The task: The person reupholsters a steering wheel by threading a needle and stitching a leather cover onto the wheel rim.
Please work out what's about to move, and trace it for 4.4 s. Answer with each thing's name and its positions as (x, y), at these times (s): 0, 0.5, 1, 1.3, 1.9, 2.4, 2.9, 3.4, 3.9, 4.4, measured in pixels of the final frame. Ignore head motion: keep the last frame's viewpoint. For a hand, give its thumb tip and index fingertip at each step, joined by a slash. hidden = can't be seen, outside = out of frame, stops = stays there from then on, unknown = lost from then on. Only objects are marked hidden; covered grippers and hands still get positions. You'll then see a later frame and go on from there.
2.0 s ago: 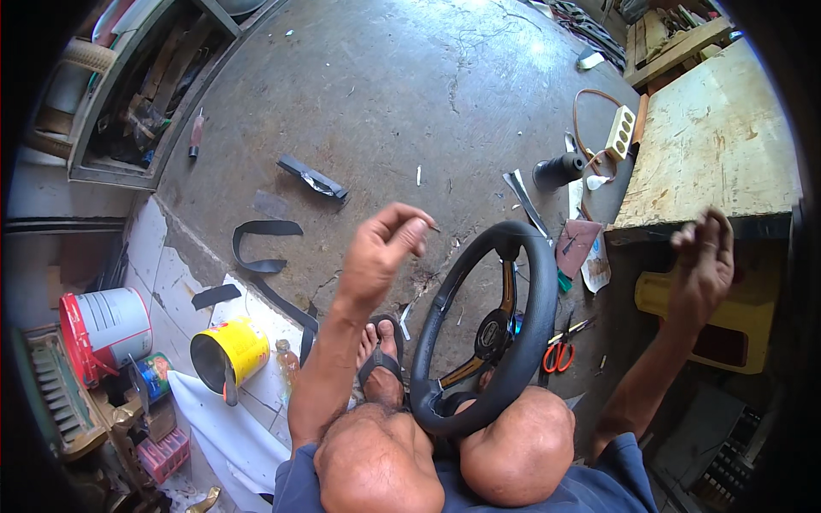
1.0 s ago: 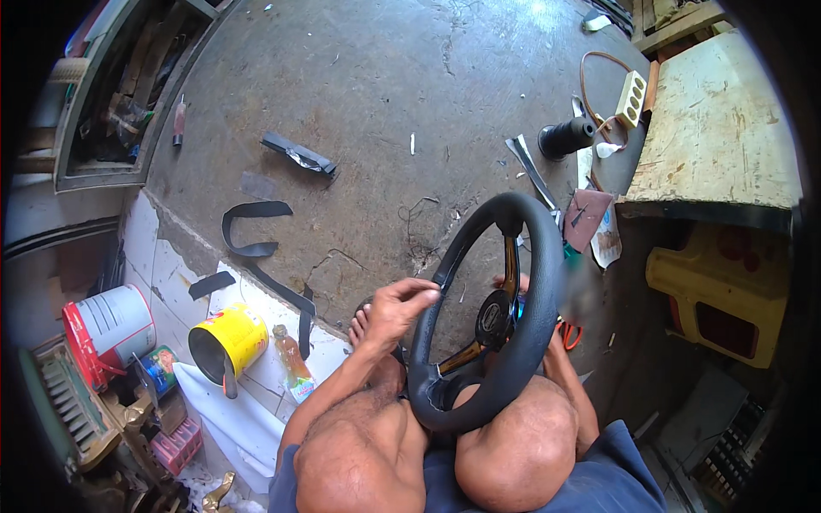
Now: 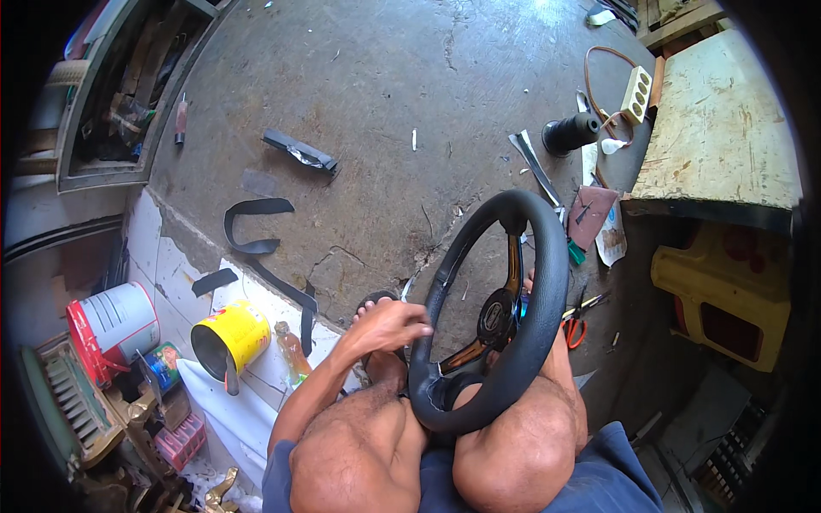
threaded sewing needle: hidden (457, 297) (455, 296) (454, 296) (447, 291) (449, 291) (448, 290) (447, 291) (414, 278) (342, 227)
left hand: (426, 330)/(422, 322) (353, 330)/(342, 331) (347, 315)/(334, 326) (346, 313)/(337, 317) (425, 330)/(409, 326) (426, 330)/(410, 324) (426, 329)/(412, 323) (427, 328)/(413, 324) (408, 285)/(402, 272) (316, 233)/(319, 229)
right hand: (537, 268)/(528, 262) (483, 318)/(475, 304) (476, 313)/(471, 309) (470, 309)/(468, 312) (465, 306)/(463, 300) (476, 308)/(459, 286) (478, 308)/(462, 288) (462, 302)/(455, 286) (465, 302)/(470, 283) (505, 301)/(520, 276)

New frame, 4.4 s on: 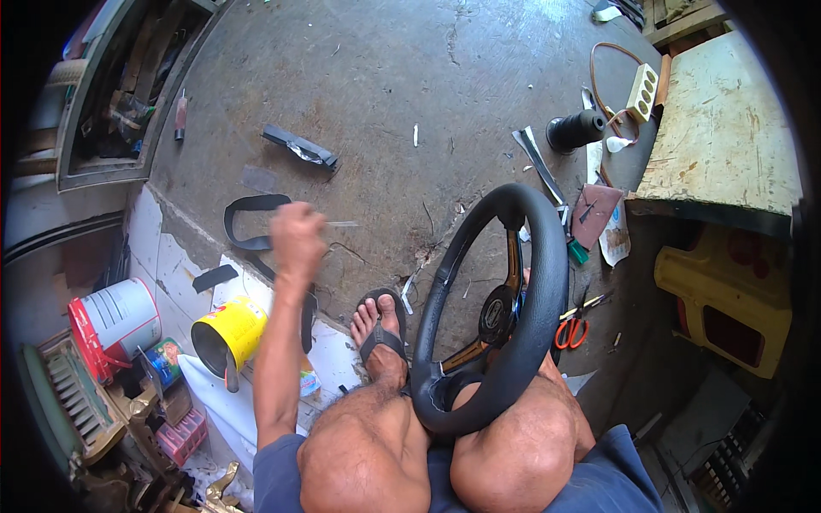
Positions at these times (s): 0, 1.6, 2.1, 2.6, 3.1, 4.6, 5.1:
threaded sewing needle: (341, 224) (465, 290) stops
left hand: (315, 230)/(319, 226) (430, 278)/(433, 259) (426, 279)/(423, 278) (408, 269)/(406, 265) (472, 272)/(471, 267) (421, 276)/(417, 272) (418, 272)/(414, 268)
right hand: (506, 299)/(522, 274) (475, 291)/(475, 282) (468, 288)/(467, 280) (485, 286)/(482, 278) (506, 285)/(500, 278) (502, 274)/(494, 267) (502, 295)/(500, 284)

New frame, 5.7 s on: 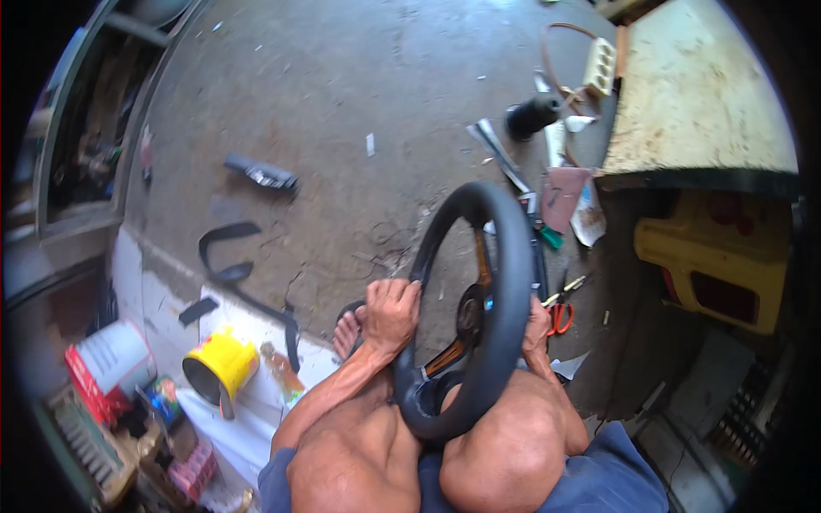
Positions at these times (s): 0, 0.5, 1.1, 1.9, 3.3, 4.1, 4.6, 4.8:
slim pointed metal tool: (564, 290) (568, 286) (589, 302) (454, 288) (432, 305) stops
orange-handled scissors: (559, 315) (574, 326) (586, 335) (579, 334) stops
right hand: (517, 297)/(514, 290) (552, 297)/(555, 290) (576, 300)/(590, 295) (476, 314)/(477, 290) (434, 314)/(423, 288) (434, 301)/(428, 297) (431, 307)/(424, 297) (429, 307)/(422, 295)

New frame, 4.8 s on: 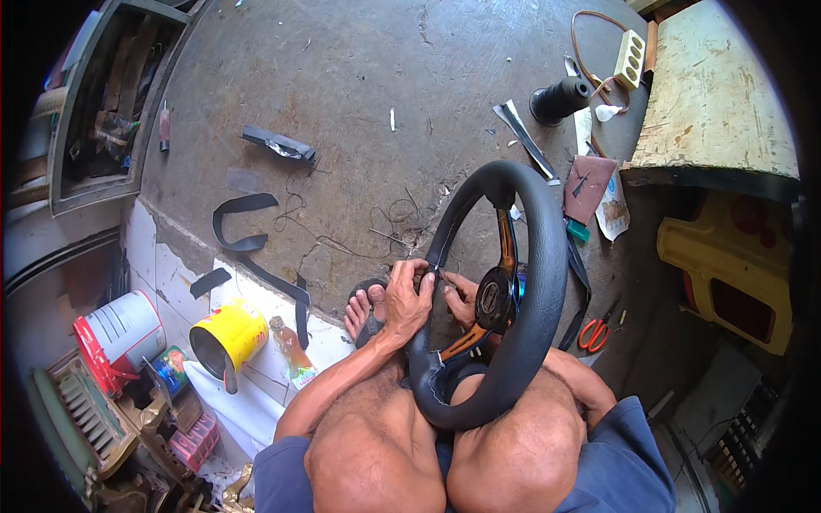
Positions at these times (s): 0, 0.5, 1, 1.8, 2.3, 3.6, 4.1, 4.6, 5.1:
slim pointed metal tool: (446, 281) (446, 280) (445, 280) (444, 274) (443, 274) (442, 276) (443, 275) (443, 274) (471, 273)
right hand: (445, 290)/(439, 277) (442, 290)/(439, 276) (444, 292)/(443, 279) (447, 279)/(442, 275) (443, 279)/(439, 277) (443, 286)/(442, 285) (443, 283)/(442, 277) (443, 283)/(442, 277) (472, 294)/(469, 282)

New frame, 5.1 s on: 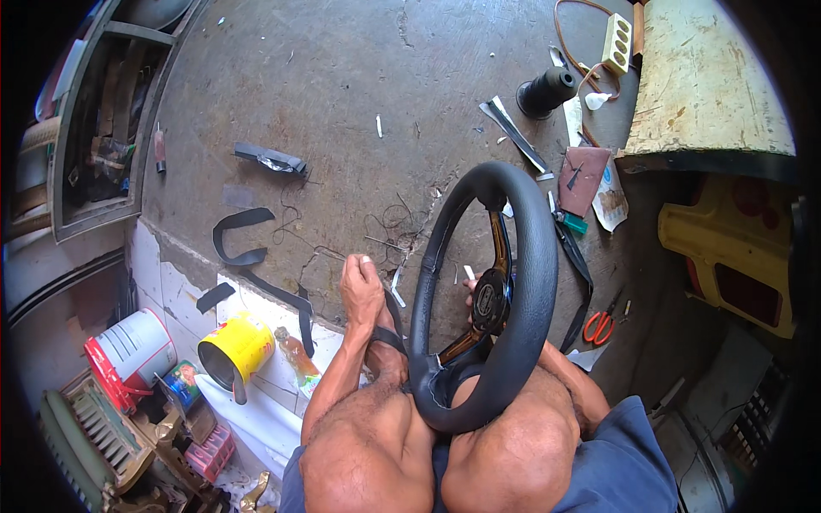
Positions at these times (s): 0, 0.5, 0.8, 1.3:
slim pointed metal tool: (470, 273) (582, 270) (580, 286) (582, 302)
left hand: (367, 261)/(368, 261) (394, 250)/(399, 236) (386, 245)/(388, 242) (199, 216)/(199, 208)
right hand: (473, 294)/(469, 283) (581, 271)/(579, 270) (578, 278)/(583, 266) (502, 287)/(514, 268)

